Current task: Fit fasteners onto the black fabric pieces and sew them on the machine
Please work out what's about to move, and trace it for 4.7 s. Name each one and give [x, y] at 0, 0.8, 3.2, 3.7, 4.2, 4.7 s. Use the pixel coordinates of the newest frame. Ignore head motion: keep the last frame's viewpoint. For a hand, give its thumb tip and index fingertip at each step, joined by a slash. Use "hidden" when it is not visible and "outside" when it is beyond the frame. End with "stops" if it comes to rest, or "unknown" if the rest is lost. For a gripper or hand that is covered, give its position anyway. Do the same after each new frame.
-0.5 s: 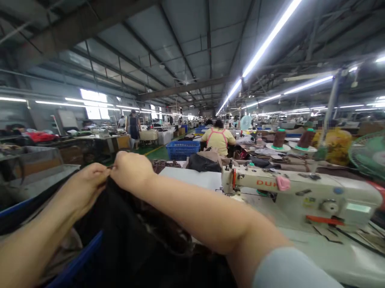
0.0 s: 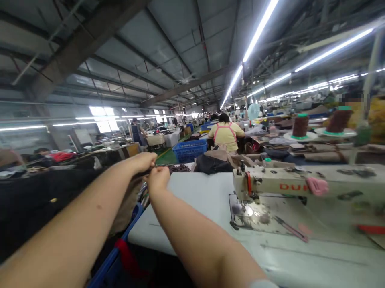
black fabric bag piece with tan patch: [114, 212] [185, 206] [190, 200] [191, 199] [193, 198] [196, 196]
left hand: [159, 163]/[156, 163] [238, 211]/[238, 215] [244, 204]/[247, 200] unknown
right hand: [148, 163]/[153, 161] [239, 215]/[242, 221] [248, 216]/[246, 215] [249, 216]/[247, 214] [251, 219]/[248, 214] [254, 228]/[250, 219]

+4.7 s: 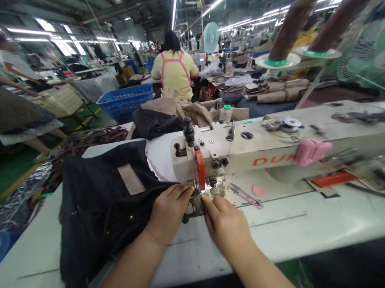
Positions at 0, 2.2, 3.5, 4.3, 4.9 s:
black fabric bag piece with tan patch: [108, 200] [134, 199] [112, 200] [107, 203] [106, 205]
right hand: [208, 208]/[203, 197] [205, 215]/[202, 190] [208, 211]/[198, 192] stops

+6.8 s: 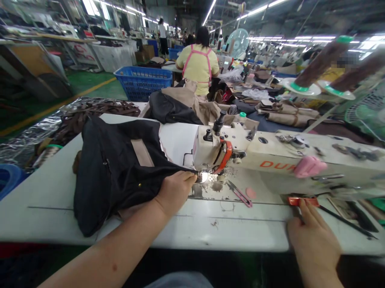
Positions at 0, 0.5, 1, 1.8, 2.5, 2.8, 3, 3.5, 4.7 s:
left hand: [193, 180]/[197, 179] [193, 181]/[197, 180] [194, 180]/[197, 178] [193, 178]/[198, 175] [195, 173]/[198, 174] [194, 172]/[197, 175] [193, 172]/[197, 174] [194, 171]/[198, 173] [194, 176]/[199, 175]
right hand: [299, 213]/[301, 198] [299, 215]/[316, 196] [208, 200]/[201, 182] [207, 199]/[202, 182] [207, 199]/[203, 183] [207, 198]/[203, 184] [216, 200]/[210, 190] [302, 211]/[302, 193] [303, 218]/[321, 197]

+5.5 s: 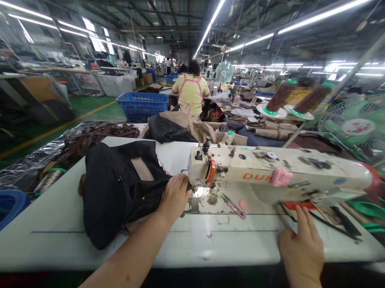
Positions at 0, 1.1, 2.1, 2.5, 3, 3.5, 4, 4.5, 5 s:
black fabric bag piece with tan patch: [125, 186] [96, 217] [93, 216] [92, 217] [96, 214] [97, 215] [101, 211] [112, 201] [115, 194]
left hand: [189, 189]/[192, 179] [156, 226]/[162, 214] [153, 230]/[159, 217] [151, 229]/[161, 213] [151, 227]/[160, 215] [152, 227]/[161, 216] [154, 230]/[165, 222] [154, 231]/[166, 226] [152, 232]/[165, 227]
right hand: [291, 226]/[299, 203] [187, 231]/[184, 228] [165, 232]/[164, 237] [162, 231]/[162, 234] [161, 231]/[161, 236] [161, 232]/[162, 235] [163, 230]/[165, 235] [161, 235]/[163, 238] [156, 236]/[161, 243]

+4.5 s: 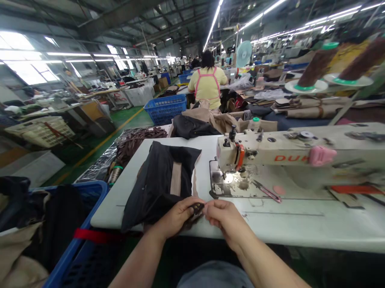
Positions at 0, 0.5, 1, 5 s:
black fabric bag piece with tan patch: [164, 184] [158, 180] [156, 181] [203, 120]
left hand: [197, 207]/[205, 205] [196, 207]/[204, 205] [195, 209]/[204, 207] [202, 140]/[202, 133]

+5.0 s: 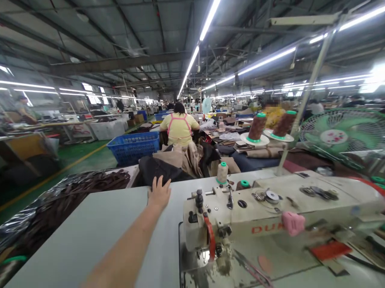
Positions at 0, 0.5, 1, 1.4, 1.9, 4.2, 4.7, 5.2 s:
left hand: [170, 188]/[170, 178] [163, 211]/[164, 202] outside/[164, 267] outside/[159, 284] outside unknown

